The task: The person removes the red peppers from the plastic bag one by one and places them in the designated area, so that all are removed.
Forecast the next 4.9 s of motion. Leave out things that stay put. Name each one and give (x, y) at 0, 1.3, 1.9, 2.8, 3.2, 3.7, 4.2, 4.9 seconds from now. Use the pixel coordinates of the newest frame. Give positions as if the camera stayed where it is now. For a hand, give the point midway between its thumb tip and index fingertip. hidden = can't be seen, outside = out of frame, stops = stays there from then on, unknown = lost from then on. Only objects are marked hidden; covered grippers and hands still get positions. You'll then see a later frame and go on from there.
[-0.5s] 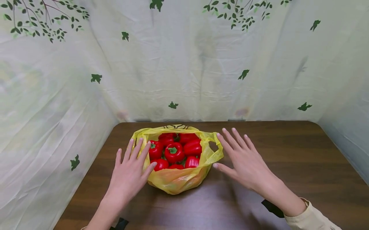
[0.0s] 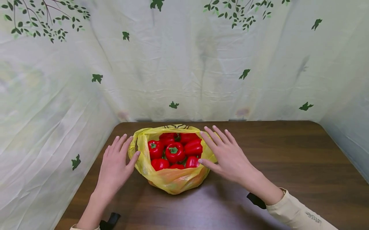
red bell pepper: (175, 153) (175, 153) (175, 153) (174, 152) (175, 152) (176, 151) (179, 149) (210, 137)
left hand: (131, 146) (127, 147) (123, 143) (117, 142) (116, 144) (116, 144) (118, 144) (119, 145)
right hand: (194, 146) (172, 148) (169, 150) (170, 151) (171, 152) (172, 151) (176, 149) (207, 139)

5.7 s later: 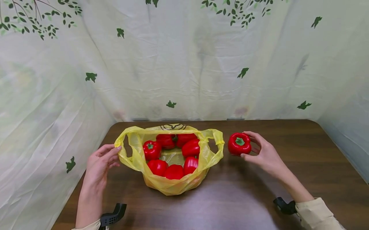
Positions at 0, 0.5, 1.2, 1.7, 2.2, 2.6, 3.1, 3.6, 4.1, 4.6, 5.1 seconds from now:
red bell pepper: (191, 165) (191, 165) (191, 165) (191, 165) (191, 165) (191, 165) (191, 164) (191, 164) (191, 166) (190, 165) (192, 156)
right hand: (237, 144) (236, 141) (235, 137) (225, 133) (197, 144) (179, 156) (184, 163) (185, 166) (183, 169) (185, 166) (186, 158)

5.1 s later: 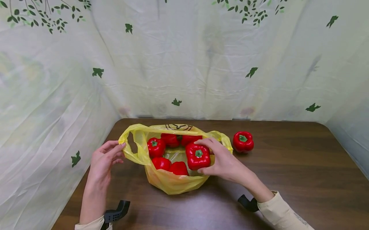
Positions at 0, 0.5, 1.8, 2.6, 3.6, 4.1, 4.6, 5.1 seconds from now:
red bell pepper: (198, 156) (215, 147) (270, 139) (265, 142) stops
right hand: (191, 157) (211, 149) (267, 140) (262, 142) (258, 137) (235, 140) (210, 148) (190, 148)

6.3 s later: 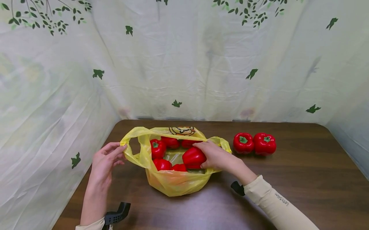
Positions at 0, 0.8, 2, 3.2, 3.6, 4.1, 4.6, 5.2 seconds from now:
red bell pepper: (194, 158) (191, 152) (227, 148) (284, 137) (297, 138) (296, 143) (291, 145) (289, 146)
right hand: (191, 156) (189, 152) (220, 149) (276, 136) (289, 136) (291, 141) (286, 143) (284, 144)

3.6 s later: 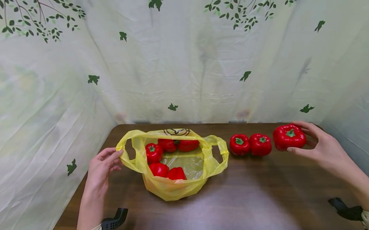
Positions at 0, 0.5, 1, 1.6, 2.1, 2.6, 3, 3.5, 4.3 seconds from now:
red bell pepper: (289, 137) (290, 143) (284, 145) (283, 146) stops
right hand: (283, 136) (285, 141) (281, 143) (279, 144) (278, 145) (283, 144) (282, 139) (256, 140) (213, 153)

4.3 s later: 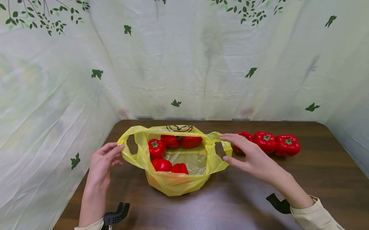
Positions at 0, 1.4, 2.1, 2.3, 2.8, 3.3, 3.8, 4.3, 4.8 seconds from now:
red bell pepper: (179, 169) (178, 173) (178, 171) (182, 168) (185, 164) (187, 162) (192, 162) (196, 163) (198, 165)
right hand: (217, 150) (171, 174) (173, 171) (175, 168) (177, 163) (179, 163) (181, 155) (187, 161) (192, 163)

